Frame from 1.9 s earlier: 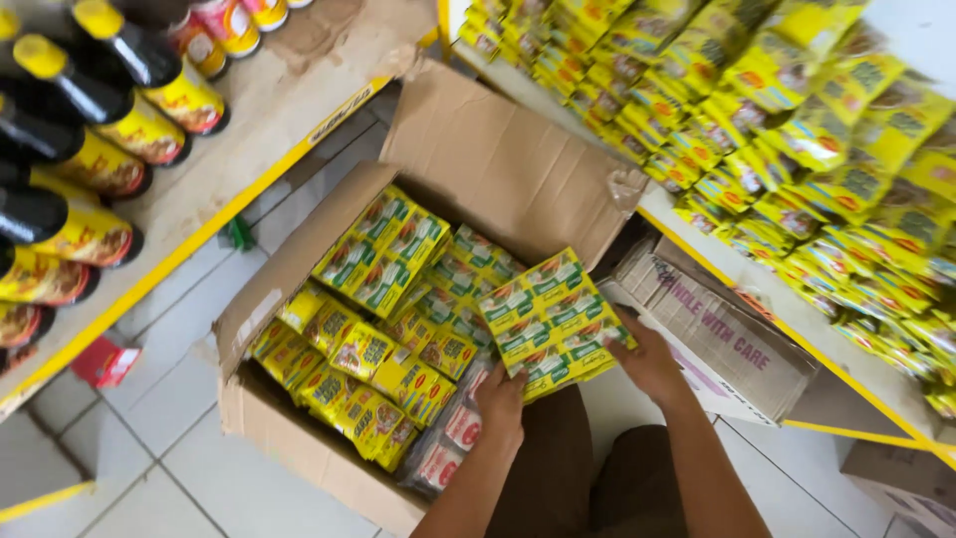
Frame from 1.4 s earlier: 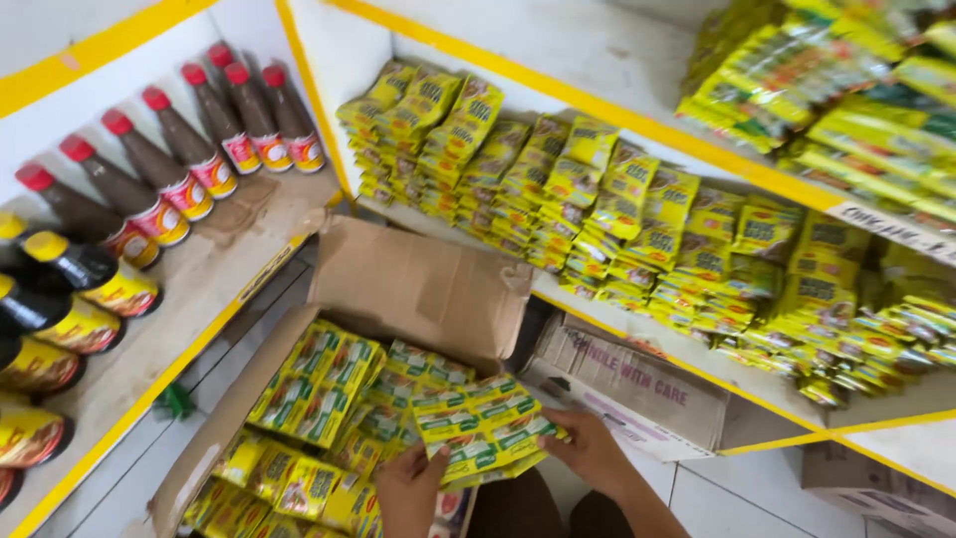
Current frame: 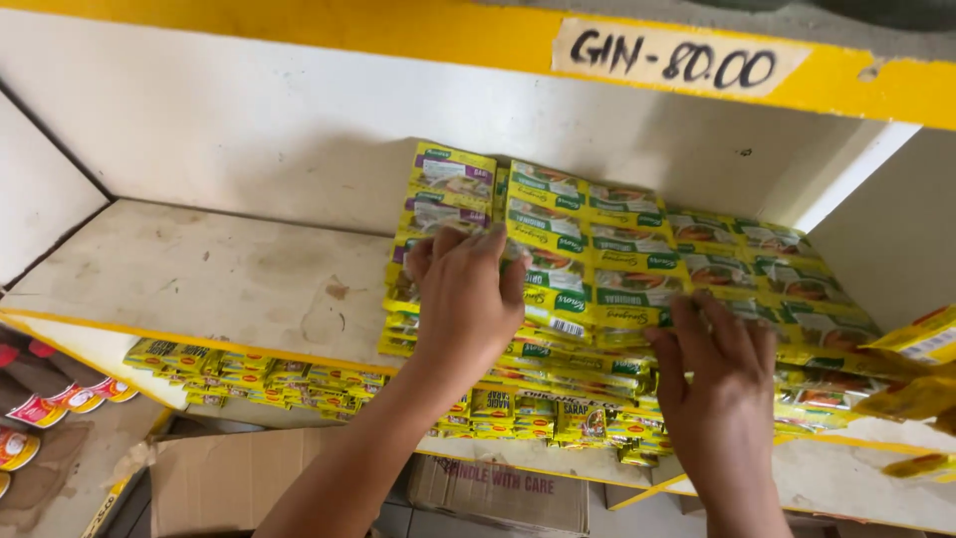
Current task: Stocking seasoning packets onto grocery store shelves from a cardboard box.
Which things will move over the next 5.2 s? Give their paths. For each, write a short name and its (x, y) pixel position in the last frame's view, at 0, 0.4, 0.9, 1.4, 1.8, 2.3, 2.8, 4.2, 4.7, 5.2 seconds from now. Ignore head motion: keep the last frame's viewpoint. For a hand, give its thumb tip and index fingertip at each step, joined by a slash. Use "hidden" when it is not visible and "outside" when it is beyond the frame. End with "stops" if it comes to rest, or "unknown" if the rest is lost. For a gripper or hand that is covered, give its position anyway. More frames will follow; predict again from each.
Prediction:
Knorr Sinigang packet bundle: (592, 254) (564, 243) (605, 217) stops
Knorr Sinigang packet bundle: (263, 529) (263, 529) (263, 529) (263, 529) (263, 529) (263, 529) (263, 529) (308, 458) (336, 482) (358, 526)
left hand: (521, 262)/(506, 232) (555, 303)/(516, 235) (344, 403)/(264, 363) outside outside outside outside/(165, 502) (348, 468)/(346, 463) outside/(353, 532) outside
right hand: (657, 331)/(677, 299) (635, 333)/(648, 296) (542, 388)/(550, 370) (264, 498)/(241, 489) (272, 520)/(259, 502) (291, 510)/(277, 484) (297, 514)/(288, 492) (297, 451)/(306, 421) (356, 456)/(353, 432) (403, 513)/(401, 465)

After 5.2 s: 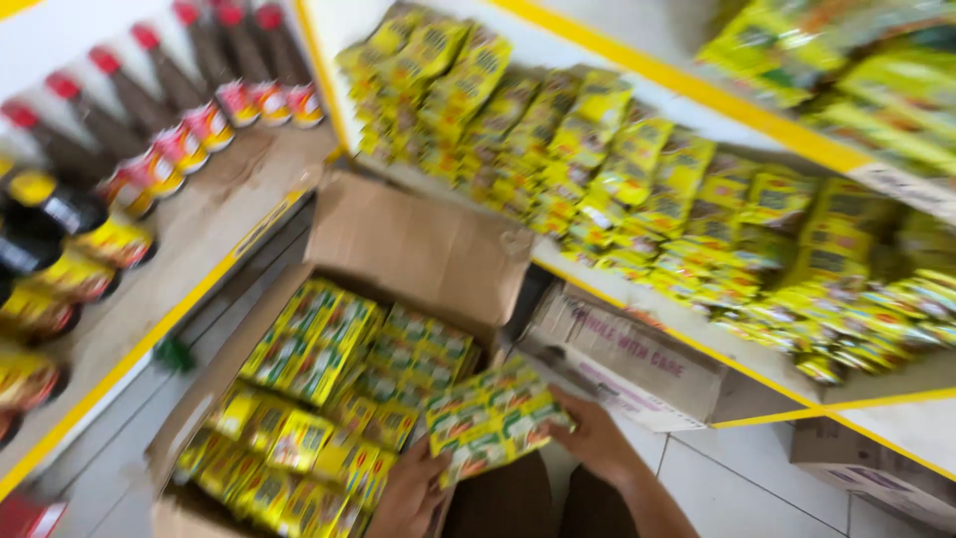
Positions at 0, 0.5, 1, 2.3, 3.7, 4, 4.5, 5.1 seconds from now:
Knorr Sinigang packet bundle: (493, 418) (670, 395) outside outside hidden hidden hidden hidden
Knorr Sinigang packet bundle: (311, 341) (311, 341) (311, 341) (311, 341) (311, 341) (338, 330) (361, 345) (370, 349)
left hand: (446, 455)/(447, 431) (578, 414)/(573, 349) (824, 317)/(816, 212) outside (381, 410)/(368, 403) (348, 372)/(320, 384) (341, 378)/(342, 383) (358, 375)/(334, 381)
right hand: (544, 426)/(549, 387) (711, 485)/(739, 419) (936, 506)/outside outside (423, 384)/(416, 357) (390, 331)/(388, 305) (396, 316)/(410, 303) (403, 330)/(408, 324)

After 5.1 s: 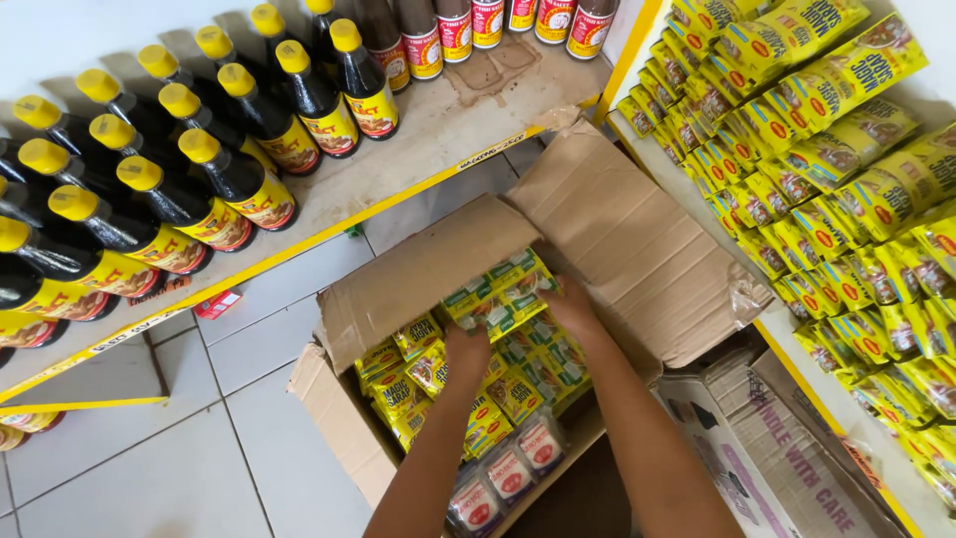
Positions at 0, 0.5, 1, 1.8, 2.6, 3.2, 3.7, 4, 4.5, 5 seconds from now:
Knorr Sinigang packet bundle: (500, 296) (505, 313) (516, 327) outside outside outside outside stops
Knorr Sinigang packet bundle: hidden hidden hidden hidden hidden hidden (876, 396) (876, 396) (876, 396) (554, 157)
left hand: (481, 318)/(457, 312) (477, 337)/(471, 339) (477, 350)/(479, 344) unknown
right hand: (538, 291)/(543, 285) (550, 310)/(551, 303) (569, 348)/(569, 324) outside outside outside outside (782, 318)/(793, 294) (590, 241)/(593, 222) (571, 213)/(582, 196)

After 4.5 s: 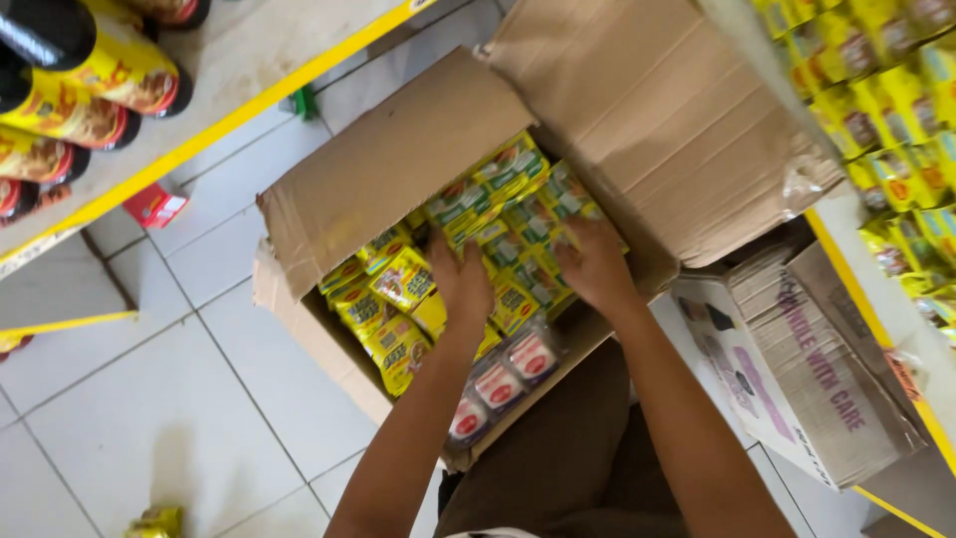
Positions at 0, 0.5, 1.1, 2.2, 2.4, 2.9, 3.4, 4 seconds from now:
Knorr Sinigang packet bundle: (485, 187) (514, 200) (527, 243) (826, 488) outside outside outside outside
left hand: (470, 240)/(443, 228) (485, 223)/(468, 216) (496, 285)/(492, 259) outside/(787, 445) unknown
right hand: (559, 245)/(565, 222) (546, 199)/(562, 177) (579, 267)/(593, 249) outside/(889, 504) outside outside outside outside

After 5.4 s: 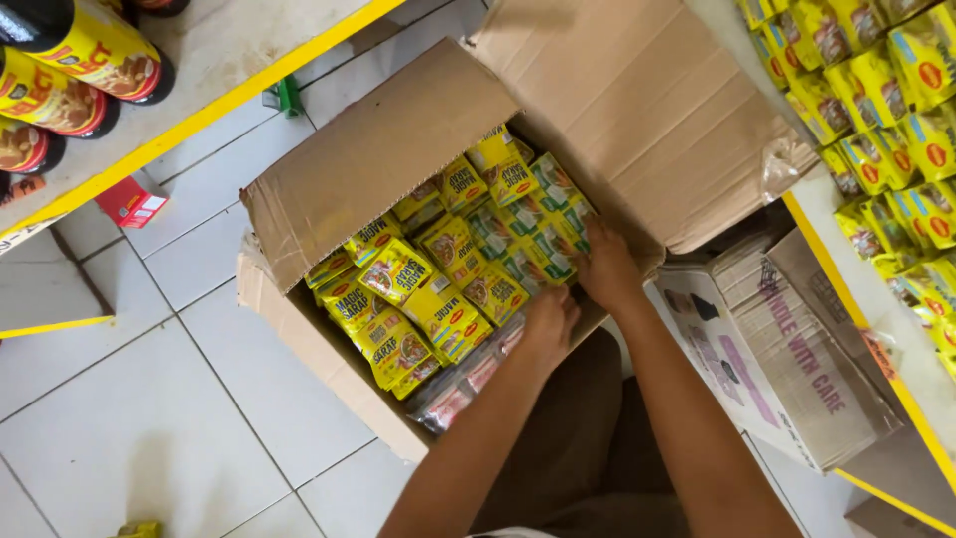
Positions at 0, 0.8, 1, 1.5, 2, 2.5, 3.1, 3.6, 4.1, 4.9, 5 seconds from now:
Knorr Sinigang packet bundle: (538, 227) (517, 250) (520, 254) (584, 302) (667, 390) outside outside outside outside stops
left hand: (560, 290)/(563, 287) (542, 279)/(557, 278) (537, 285)/(550, 284) (545, 320)/(561, 311) (567, 394)/(565, 344) outside outside outside outside (477, 306)/(470, 292) (495, 297)/(481, 284)
right hand: (580, 255)/(588, 216) (522, 212)/(524, 171) (534, 208)/(537, 199) (627, 249)/(632, 240) (774, 479)/(787, 412) outside outside outside outside (554, 245)/(552, 219) (535, 233)/(535, 209)

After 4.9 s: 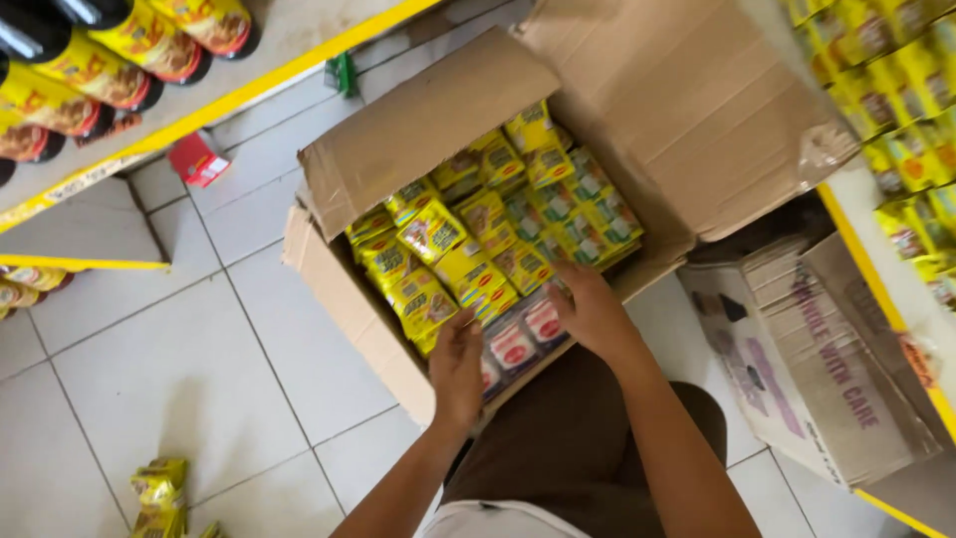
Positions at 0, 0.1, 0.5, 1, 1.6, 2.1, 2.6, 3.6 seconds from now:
yellow Magic Sarap packet bundle: (505, 242) (505, 242) (505, 242) (505, 242) (530, 240) (624, 304) (920, 454) outside
left hand: (471, 328)/(466, 313) (488, 322)/(477, 307) (528, 297)/(505, 280) (514, 295)/(511, 286) (529, 302)/(520, 292) (599, 353)/(595, 311) (844, 509)/(859, 423) outside
right hand: (550, 284)/(552, 259) (534, 268)/(537, 246) (522, 263)/(522, 251) (532, 249)/(533, 246) (551, 260)/(551, 253) (632, 364)/(674, 327) (812, 505)/(932, 516) outside

